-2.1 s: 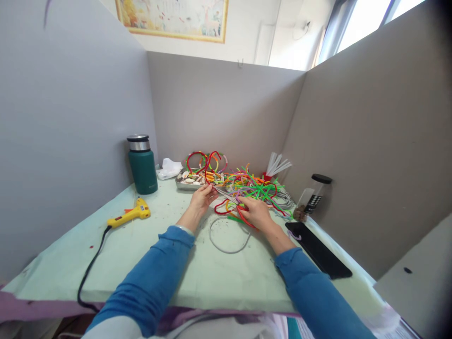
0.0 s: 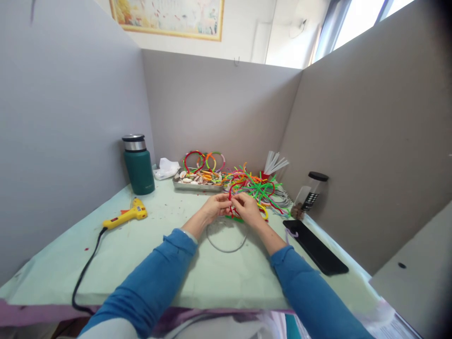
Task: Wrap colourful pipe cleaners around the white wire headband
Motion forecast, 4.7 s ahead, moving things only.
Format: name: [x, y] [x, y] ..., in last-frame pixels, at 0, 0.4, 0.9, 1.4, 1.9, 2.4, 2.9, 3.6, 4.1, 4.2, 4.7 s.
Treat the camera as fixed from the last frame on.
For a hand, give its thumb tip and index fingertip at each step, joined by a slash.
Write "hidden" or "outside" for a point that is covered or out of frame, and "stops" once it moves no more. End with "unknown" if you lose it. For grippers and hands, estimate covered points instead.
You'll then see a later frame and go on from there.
red pipe cleaner: [234, 185] [234, 185] [230, 180] [229, 167] [200, 196] [200, 195] [200, 192] [207, 190] [207, 189] [207, 189] [199, 184]
left hand: [233, 204]/[233, 197] [233, 204]/[234, 197] [228, 200]/[229, 194] [227, 197]/[227, 192] [227, 197]/[227, 195] [230, 199]/[229, 197] [231, 198]/[229, 198] [233, 199]/[231, 198] [231, 199]/[229, 199] [232, 198]/[230, 199] [211, 184]/[214, 184]
right hand: [234, 199]/[232, 202] [235, 199]/[233, 200] [250, 194]/[250, 197] [231, 202]/[230, 206] [235, 199]/[232, 202] [232, 202]/[232, 205] [234, 199]/[234, 204] [233, 199]/[235, 202] [234, 197]/[234, 202] [233, 197]/[234, 202] [241, 201]/[240, 205]

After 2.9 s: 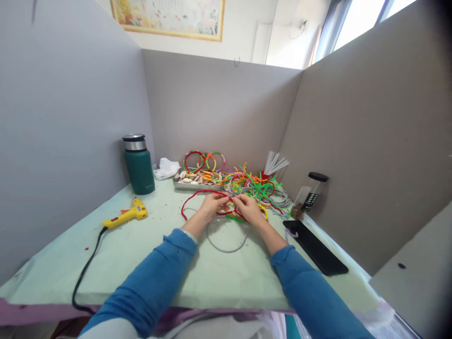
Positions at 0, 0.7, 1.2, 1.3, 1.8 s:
left hand: [231, 198]/[229, 198] [233, 199]/[232, 199] [232, 199]/[229, 199] [232, 199]/[230, 199] [211, 184]/[214, 184]

